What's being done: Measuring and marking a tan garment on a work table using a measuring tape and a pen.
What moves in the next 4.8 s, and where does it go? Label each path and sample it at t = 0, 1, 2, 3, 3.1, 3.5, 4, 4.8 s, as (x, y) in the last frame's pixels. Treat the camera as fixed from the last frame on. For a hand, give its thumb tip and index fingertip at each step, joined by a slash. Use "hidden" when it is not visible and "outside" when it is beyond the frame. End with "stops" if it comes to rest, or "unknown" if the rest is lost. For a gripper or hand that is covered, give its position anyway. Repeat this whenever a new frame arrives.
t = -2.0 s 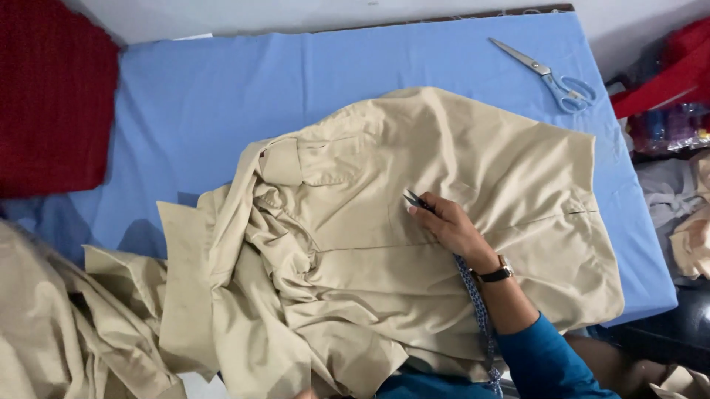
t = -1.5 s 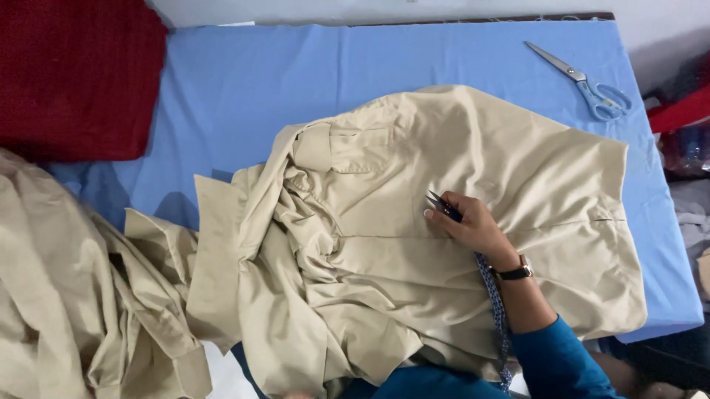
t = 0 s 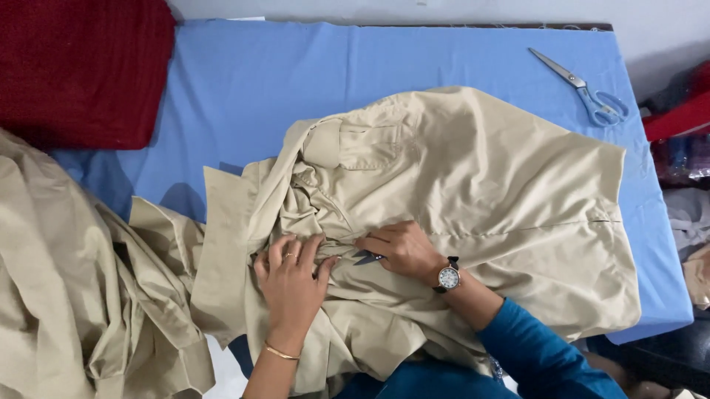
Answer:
dark thread snips with blue patterned cord: (371, 257) (374, 255) (373, 253) (398, 254) (395, 260) (367, 251) (373, 276) (374, 252)
left hand: (333, 256)/(321, 239) (341, 265)/(334, 256) (334, 227)/(328, 216) (308, 255)/(320, 258) (307, 256)/(323, 260) (325, 229)/(325, 237) (312, 221)/(320, 231) (325, 269)/(334, 275)
right hand: (376, 240)/(356, 242) (370, 255)/(357, 250) (363, 254)/(359, 246) (385, 250)/(379, 244) (380, 249)/(379, 248) (349, 255)/(347, 242) (366, 252)/(368, 253) (364, 260)/(368, 243)

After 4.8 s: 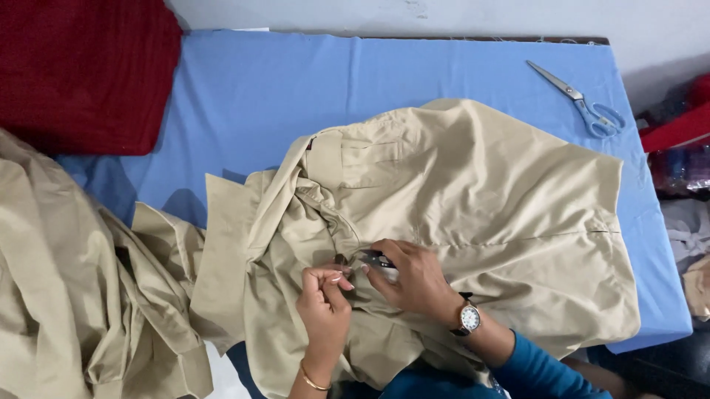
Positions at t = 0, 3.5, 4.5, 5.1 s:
tan collared shirt: (422, 233) (413, 287) (432, 248) (432, 253)
dark thread snips with blue patterned cord: (375, 259) hidden (645, 229) (559, 248)
left hand: (326, 276)/(335, 282) (166, 209)/(162, 202) (307, 297)/(335, 289) (325, 294)/(296, 285)
right hand: (365, 267)/(370, 250) outside (619, 233)/(640, 244) (515, 250)/(530, 231)

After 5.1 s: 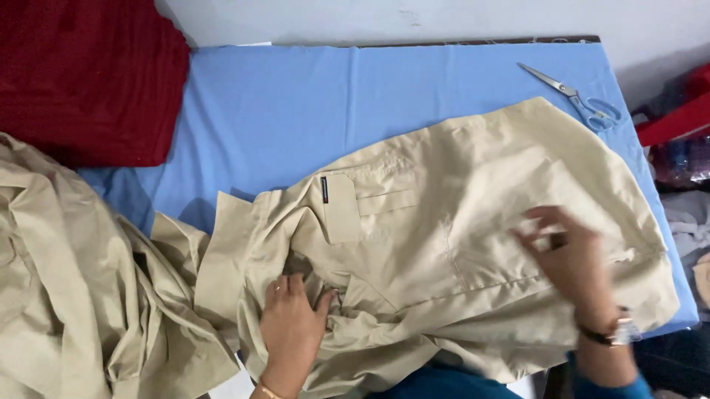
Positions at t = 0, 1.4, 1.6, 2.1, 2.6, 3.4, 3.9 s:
dark thread snips with blue patterned cord: (557, 239) (389, 308) (387, 310) (387, 308) (353, 237) (350, 243) (350, 243)
left hand: (330, 292)/(302, 285) (347, 283)/(309, 259) (341, 262)/(329, 248) (320, 256)/(325, 252) (331, 252)/(327, 254) stops
right hand: (513, 243)/(528, 225) (365, 319)/(354, 289) (366, 317)/(354, 290) (366, 320)/(355, 288) (352, 250)/(349, 225) (344, 250)/(356, 238) (345, 250)/(355, 237)

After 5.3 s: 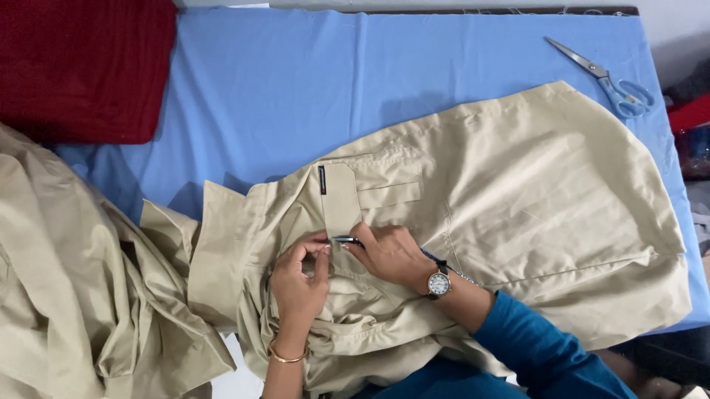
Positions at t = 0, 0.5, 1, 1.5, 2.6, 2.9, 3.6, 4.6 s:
dark thread snips with blue patterned cord: (348, 239) (350, 241) (356, 230) (345, 265) (387, 292) (474, 261) (528, 128) (581, 206)
left hand: (332, 246)/(328, 248) (329, 246)/(326, 248) (293, 269)/(301, 268) (286, 273)/(295, 273) (174, 337)/(185, 339) unknown
right hand: (348, 245)/(358, 238) (350, 245)/(359, 239) (354, 236)/(362, 225) (339, 274)/(346, 257) (377, 302)/(380, 280) (456, 265)/(452, 271) (495, 136)/(507, 114) (551, 201)/(558, 210)

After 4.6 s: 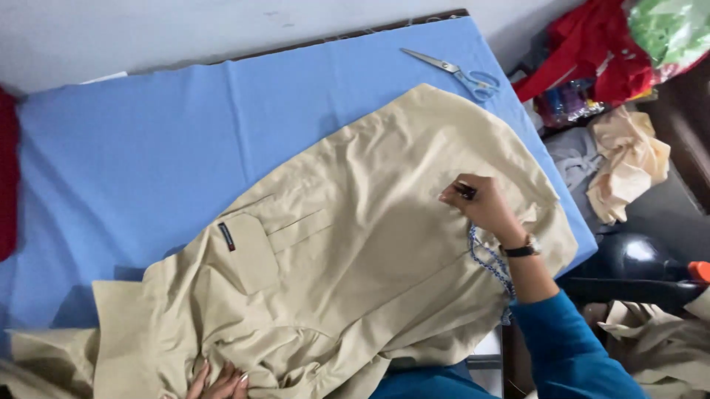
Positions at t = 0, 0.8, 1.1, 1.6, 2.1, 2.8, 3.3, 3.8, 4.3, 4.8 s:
tan collared shirt: (349, 266) (349, 266) (349, 266) (349, 266) (352, 277) (356, 275) (349, 276) (353, 272) (360, 265) (364, 259)
dark thread snips with blue patterned cord: (465, 191) (419, 176) (462, 186) (445, 231) (427, 281) (234, 343) (317, 338) (406, 330) (469, 325) (388, 347)
left hand: (239, 378)/(239, 374) (227, 352)/(228, 349) (236, 378)/(237, 374) (135, 324)/(99, 306) (135, 364)/outside (162, 375)/outside (119, 384)/outside (104, 379)/(84, 374) (238, 378)/(230, 367) outside
right hand: (441, 193)/(449, 199) (412, 169)/(417, 170) (441, 186)/(444, 186) (550, 273)/(564, 284) (414, 292)/(409, 289) (197, 358)/(194, 352) (291, 356)/(286, 359) unknown

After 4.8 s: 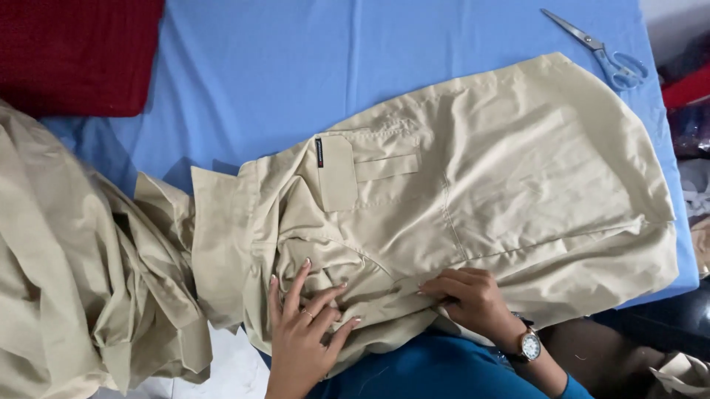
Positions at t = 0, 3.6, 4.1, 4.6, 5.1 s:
tan collared shirt: (438, 216) (403, 235) (400, 237) (404, 231) (404, 231)
dark thread snips with blue patterned cord: (448, 300) (507, 313) (510, 263) (486, 237) (580, 286)
left hand: (358, 317)/(336, 326) (273, 264)/(265, 256) (383, 261)/(384, 240) (471, 247)/(468, 229) (434, 233)/(446, 233)
right hand: (430, 291)/(423, 290) (504, 288)/(505, 298) (492, 269)/(508, 268) (471, 231)/(474, 225) (547, 282)/(547, 293)

